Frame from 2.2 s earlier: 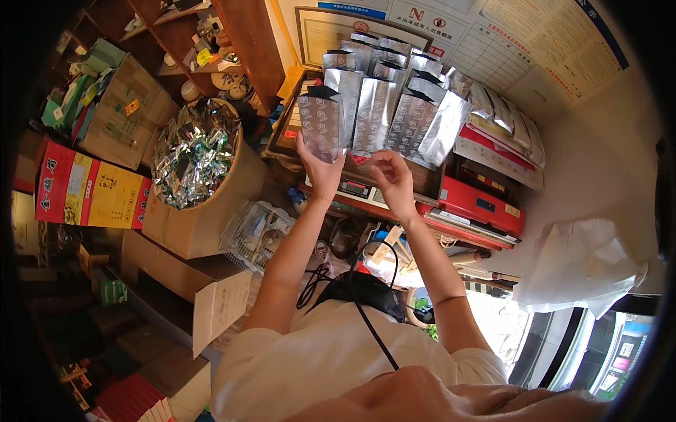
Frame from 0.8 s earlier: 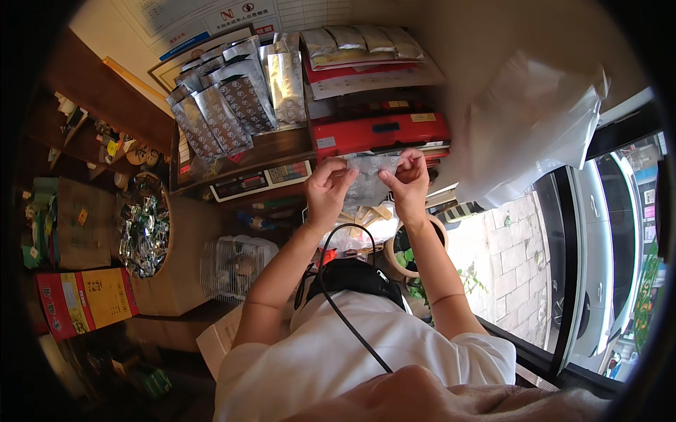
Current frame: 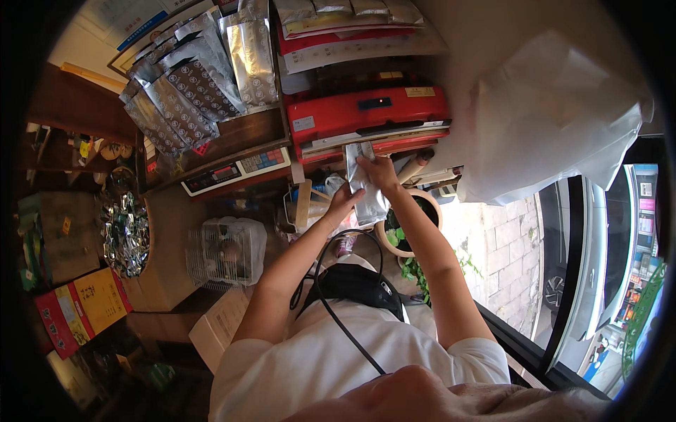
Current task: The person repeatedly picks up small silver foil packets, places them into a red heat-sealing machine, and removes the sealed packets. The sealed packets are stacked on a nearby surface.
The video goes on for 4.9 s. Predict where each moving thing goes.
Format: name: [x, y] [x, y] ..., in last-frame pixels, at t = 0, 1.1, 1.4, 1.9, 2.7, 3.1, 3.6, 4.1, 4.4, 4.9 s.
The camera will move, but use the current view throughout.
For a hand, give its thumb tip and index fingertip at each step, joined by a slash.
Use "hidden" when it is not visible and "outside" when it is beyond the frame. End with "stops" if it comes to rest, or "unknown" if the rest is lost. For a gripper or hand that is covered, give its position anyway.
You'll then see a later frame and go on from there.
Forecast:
silver foil packet: [365, 184] [366, 181] [365, 183] [364, 183] [361, 181] [360, 178] [370, 185] [369, 138] [361, 11] outside
left hand: [363, 192]/[361, 179] [363, 186]/[362, 182] [363, 185]/[362, 179] [362, 187]/[360, 178] [363, 190]/[363, 177] [363, 193]/[359, 174] [368, 203]/[366, 183] [353, 174]/[354, 150] [317, 187]/[327, 172] [246, 211]/[255, 200]
right hand: [359, 158]/[360, 160] [379, 100]/[392, 83] [380, 102]/[394, 85] [382, 107]/[397, 87] [384, 109]/[398, 90] [381, 107]/[394, 88] [408, 139]/[411, 126] [391, 165]/[394, 141] [378, 19]/[375, 17] outside

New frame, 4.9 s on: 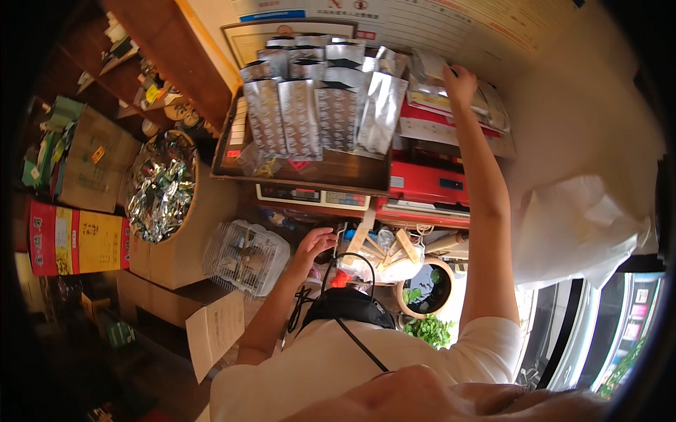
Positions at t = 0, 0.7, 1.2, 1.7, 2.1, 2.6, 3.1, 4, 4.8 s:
silver foil packet: [336, 117] [333, 120] [346, 170] [412, 233] [427, 250] [424, 251] [416, 245] stops
left hand: [323, 238]/[330, 231] [289, 206]/[296, 197] [347, 215]/[326, 164] [403, 260]/[405, 228] [421, 248]/[418, 235] [421, 240]/[418, 238] [411, 242]/[411, 237] [417, 247]/[414, 238] [417, 245]/[415, 235]
right hand: [439, 68]/[448, 67] [349, 101]/[351, 95] [381, 167]/[384, 156] [427, 241]/[440, 235] [444, 250]/[448, 250] [437, 246]/[442, 243] [426, 231]/[423, 230] [442, 205]/[449, 194] [448, 184]/[462, 172]

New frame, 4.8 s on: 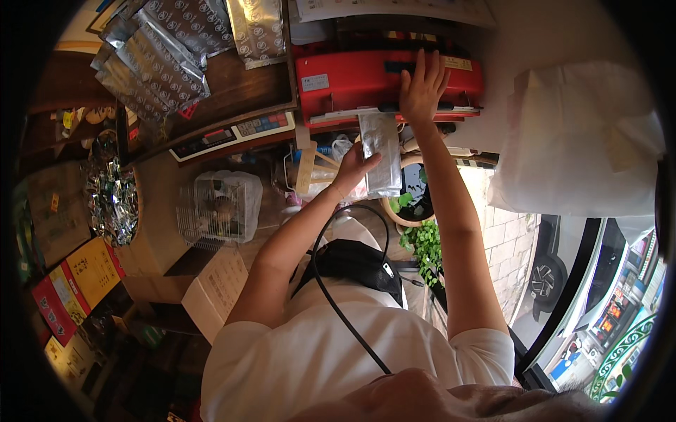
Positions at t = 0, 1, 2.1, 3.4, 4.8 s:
silver foil packet: [380, 154] [379, 154] [393, 144] outside outside
silver foil packet: [162, 72] [162, 72] [162, 72] [162, 72] [147, 97]
left hand: [379, 157]/[376, 144] [379, 160]/[376, 146] [396, 162]/[394, 138] outside [183, 121]/[143, 102]
right hand: [404, 71]/[423, 52] [404, 78]/[423, 55] [411, 181]/[421, 152] outside [127, 109]/[119, 106]

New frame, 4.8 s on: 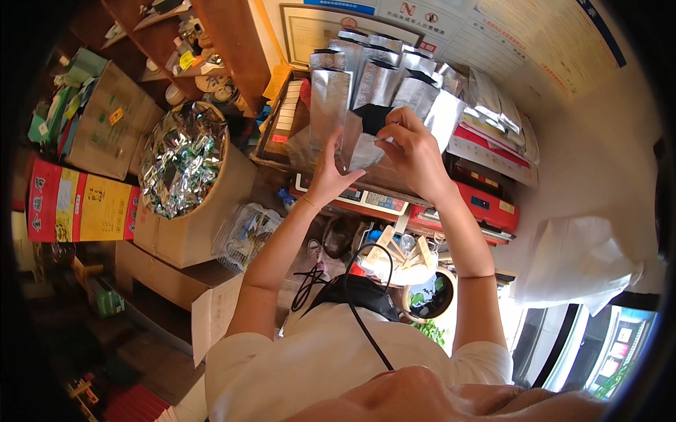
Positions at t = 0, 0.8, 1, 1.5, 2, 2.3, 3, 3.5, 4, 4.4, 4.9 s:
silver foil packet: [364, 137] [454, 262] [457, 265] [464, 279] [461, 285] [460, 282] [451, 275] [433, 258] [431, 241] [430, 228] [429, 230]
left hand: [361, 170]/[341, 132] [458, 268]/[457, 246] [460, 263]/[460, 260] [463, 280]/[464, 277] [458, 287]/[461, 284] [461, 284]/[462, 282] [456, 277]/[460, 268] [435, 273]/[437, 258] [434, 258]/[432, 251] [431, 255]/[426, 247] [429, 250]/[424, 241]
right hand: [385, 145]/[386, 140] [474, 265]/[480, 268] [478, 272]/[483, 273] [494, 286]/[502, 277] [490, 290]/[496, 284] [485, 294]/[490, 286] [465, 284]/[467, 276] [449, 245]/[447, 244] [449, 242]/[454, 233] [432, 237]/[441, 223] [431, 234]/[443, 221]

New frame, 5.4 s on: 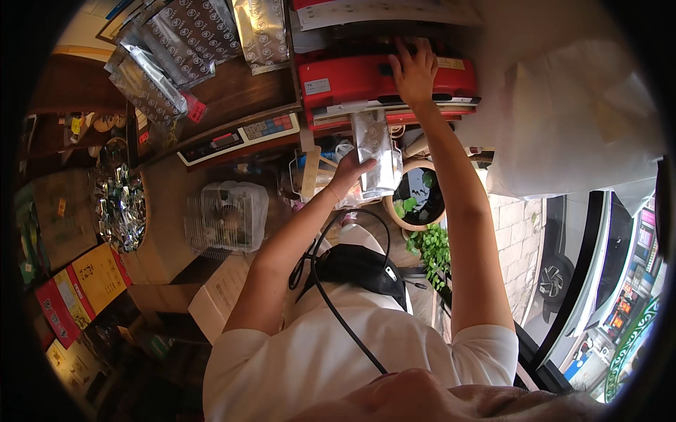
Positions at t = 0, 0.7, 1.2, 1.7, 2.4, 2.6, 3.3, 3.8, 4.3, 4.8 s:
silver foil packet: [373, 153] [374, 156] [372, 155] [372, 156] [382, 157] [376, 130] outside outside stops
silver foil packet: [148, 89] [148, 89] [148, 89] [148, 89] [148, 89] [148, 89] [148, 89] [145, 90] [150, 90] [131, 122]
left hand: [375, 161]/[373, 150] [374, 164]/[372, 151] [375, 164]/[372, 150] [376, 167]/[373, 150] [386, 183]/[384, 152] [376, 143]/[364, 120] [312, 110]/[317, 91] [171, 107]/[136, 117] [179, 111]/[144, 111] [175, 136]/[142, 117]
right hand: [393, 58]/[402, 41] [395, 69]/[410, 51] [398, 73]/[413, 54] [398, 73]/[413, 53] [416, 150]/[409, 134] [391, 171]/[408, 134] outside [198, 23]/[177, 14] [145, 63]/[144, 52] [123, 121]/[114, 116]

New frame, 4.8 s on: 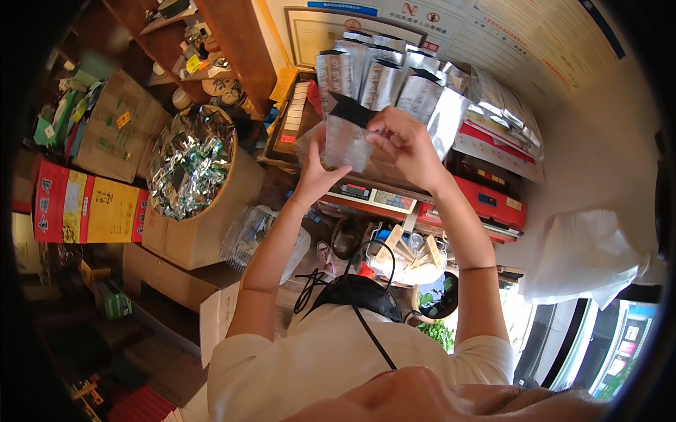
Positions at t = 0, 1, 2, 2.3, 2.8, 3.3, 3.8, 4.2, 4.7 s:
silver foil packet: [348, 135] [488, 269] [467, 274] [448, 254] [451, 240] [448, 249] stops
left hand: [349, 167]/[327, 129] [477, 265]/[476, 251] [466, 270]/[468, 252] [444, 259]/[443, 248] [440, 252]/[438, 245] [445, 250]/[444, 243] [445, 249]/[443, 245] [443, 249]/[440, 245] [441, 255]/[440, 243]
right hand: [374, 139]/[373, 130] [500, 265]/[505, 264] [468, 265]/[468, 262] [454, 235]/[449, 236] [454, 239]/[458, 229] [495, 202]/[503, 193] [489, 197]/[500, 189] [490, 202]/[503, 193] [489, 204]/[504, 195]

